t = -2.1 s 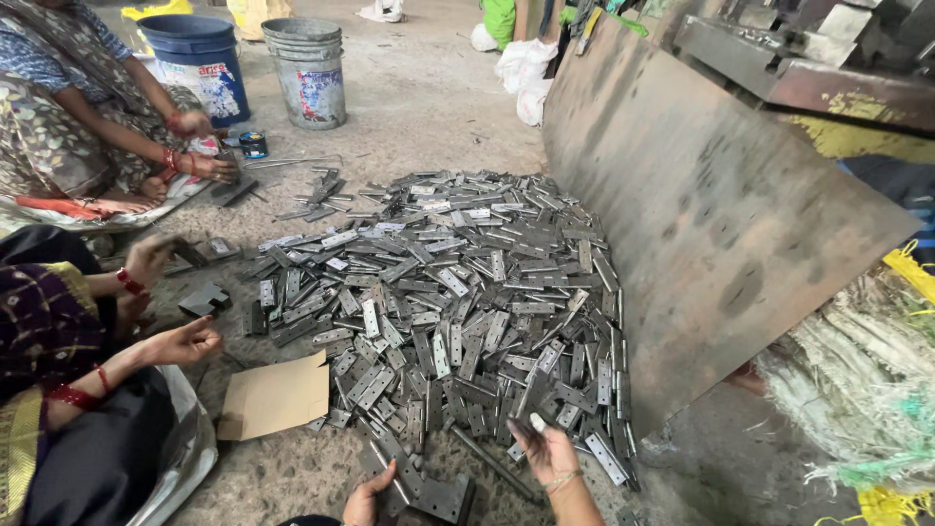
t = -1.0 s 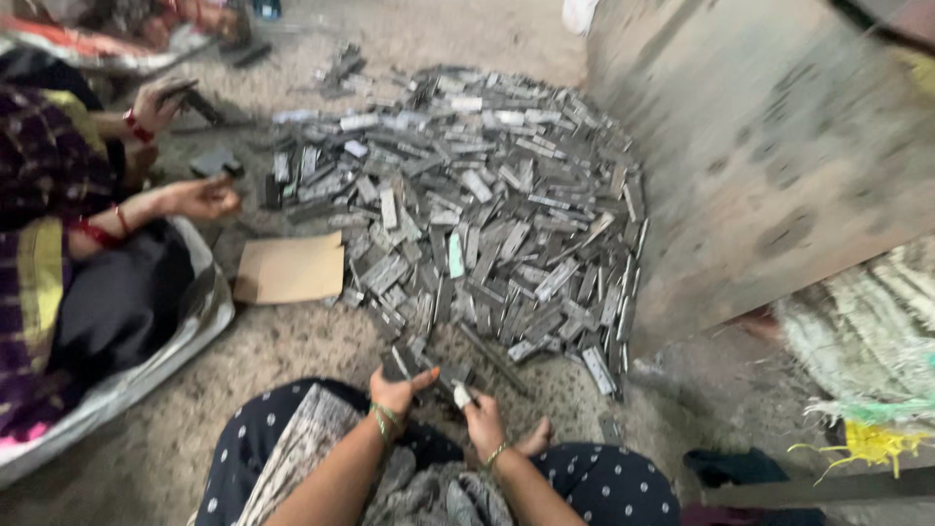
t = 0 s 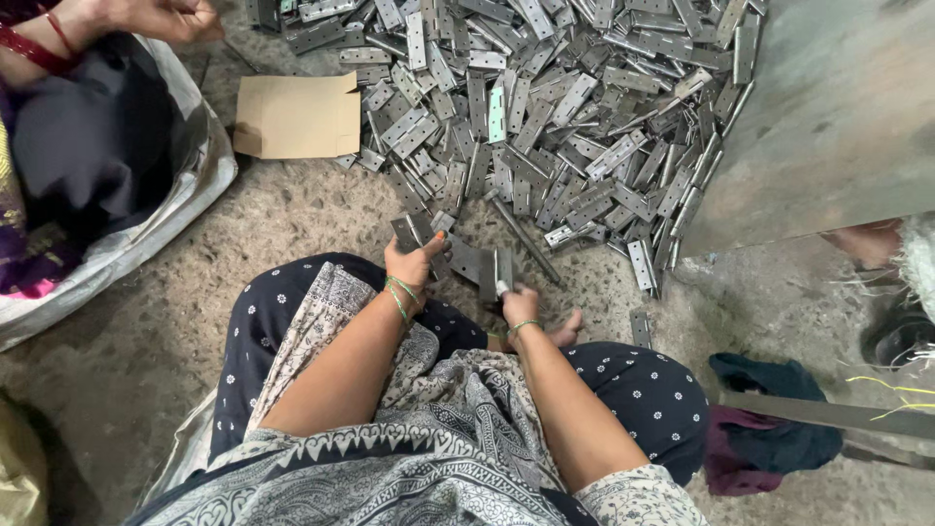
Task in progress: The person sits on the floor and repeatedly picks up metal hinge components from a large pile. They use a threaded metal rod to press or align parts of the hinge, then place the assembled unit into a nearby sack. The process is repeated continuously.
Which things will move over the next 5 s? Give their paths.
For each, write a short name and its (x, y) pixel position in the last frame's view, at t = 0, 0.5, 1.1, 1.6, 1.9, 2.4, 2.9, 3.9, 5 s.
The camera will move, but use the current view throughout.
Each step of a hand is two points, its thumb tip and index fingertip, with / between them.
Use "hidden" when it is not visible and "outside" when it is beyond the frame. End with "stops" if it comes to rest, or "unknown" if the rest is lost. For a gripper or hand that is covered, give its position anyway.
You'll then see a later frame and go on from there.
dark steel hinge: (497, 273) (490, 273) (482, 265) (513, 238) (493, 247) (480, 256) (481, 267) (474, 261) (504, 232)
right hand: (504, 288)/(503, 282) (509, 282)/(516, 274) (500, 270)/(494, 246) (514, 261)/(523, 241) (509, 266)/(511, 243) (500, 273)/(495, 251) (484, 281)/(491, 255) (494, 276)/(491, 259) (520, 256)/(530, 240)

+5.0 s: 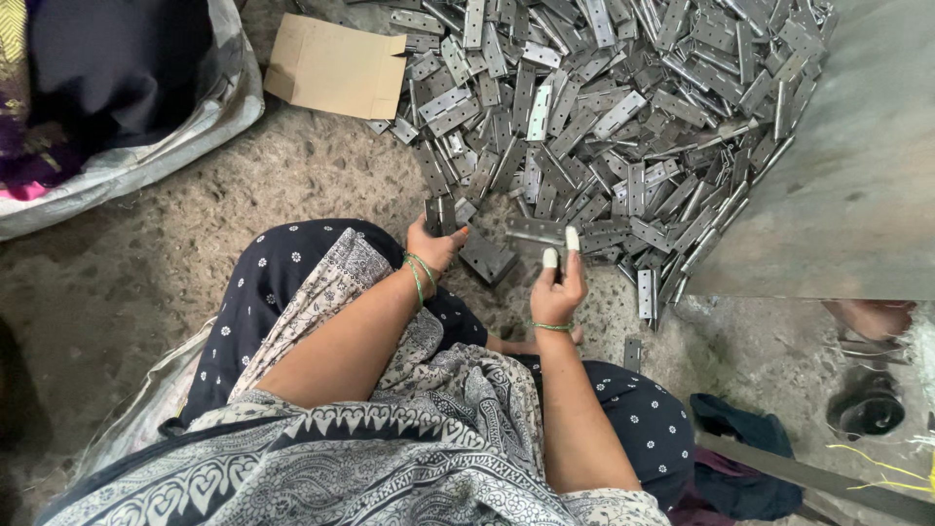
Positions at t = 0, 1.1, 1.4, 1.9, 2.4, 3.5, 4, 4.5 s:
stack of metal hinges: (440, 216) (441, 218) (440, 217) (441, 214) (440, 216) (483, 262) (471, 240) (462, 237)
dark steel hinge: (538, 231) (517, 233) (496, 253) (493, 252) (512, 259) (493, 270) (482, 246) (472, 238)
shiny steel hinge: (646, 294) (646, 294) (646, 294) (646, 294) (646, 294) (646, 294) (654, 310) (670, 302)
left hand: (467, 233)/(453, 216) (467, 234)/(452, 217) (467, 234)/(454, 218) (467, 233)/(452, 217) (466, 234)/(452, 217) (488, 241)/(495, 244) (497, 262)/(489, 245) (481, 252)/(476, 238)
right hand: (548, 257)/(562, 244) (530, 270)/(532, 254) (520, 276)/(517, 256) (514, 276)/(512, 260) (531, 274)/(544, 257) (550, 266)/(561, 243) (656, 316)/(665, 307) (645, 316)/(667, 303)

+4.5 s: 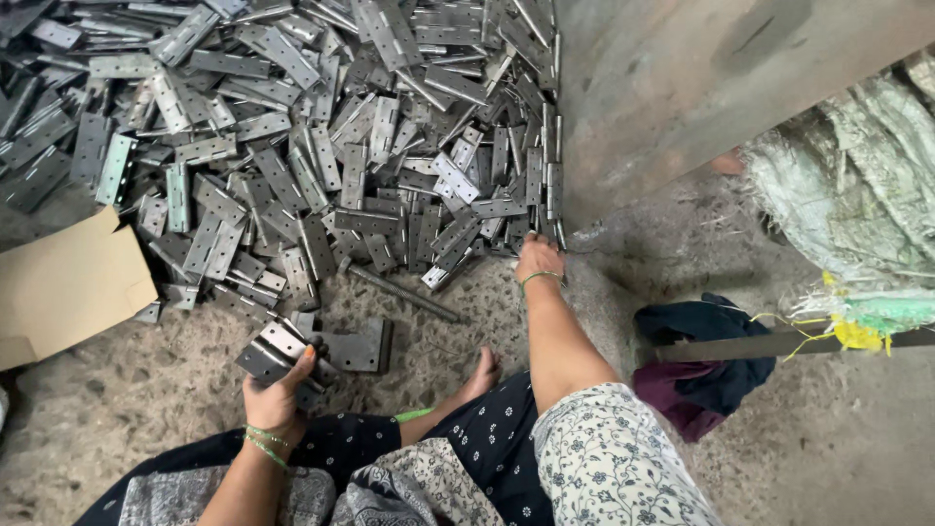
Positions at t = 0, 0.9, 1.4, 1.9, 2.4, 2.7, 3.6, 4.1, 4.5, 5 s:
stack of metal hinges: (280, 359) (296, 357) (314, 353) (316, 342) (302, 350) (317, 345) (303, 333) (354, 326) (361, 332) (364, 334)
dark steel hinge: (292, 352) (308, 348) (325, 344) hidden hidden hidden hidden hidden hidden hidden
shiny steel hinge: (533, 237) (527, 241) (470, 249) (336, 328) (320, 341) (332, 330) hidden hidden hidden hidden
threaded metal rod: (403, 294) (403, 294) (403, 294) (403, 294) (403, 294) (403, 294) (395, 278) (404, 273) (396, 276) (468, 302)
left hand: (310, 357)/(297, 347) (319, 352)/(312, 342) (335, 353)/(328, 343) (342, 349)/(333, 333) (323, 356)/(314, 337) (321, 348)/(320, 334) (320, 328)/(314, 324) (367, 332)/(352, 310) (372, 336)/(356, 313) (373, 340)/(363, 319)
right hand: (523, 265)/(532, 240) (522, 264)/(528, 246) (482, 252)/(484, 226) (357, 329)/(347, 306) (376, 318)/(367, 303) (365, 339)/(360, 328) (422, 298)/(427, 277) (443, 302)/(442, 284) (412, 303)/(420, 298) (417, 377)/(413, 353)

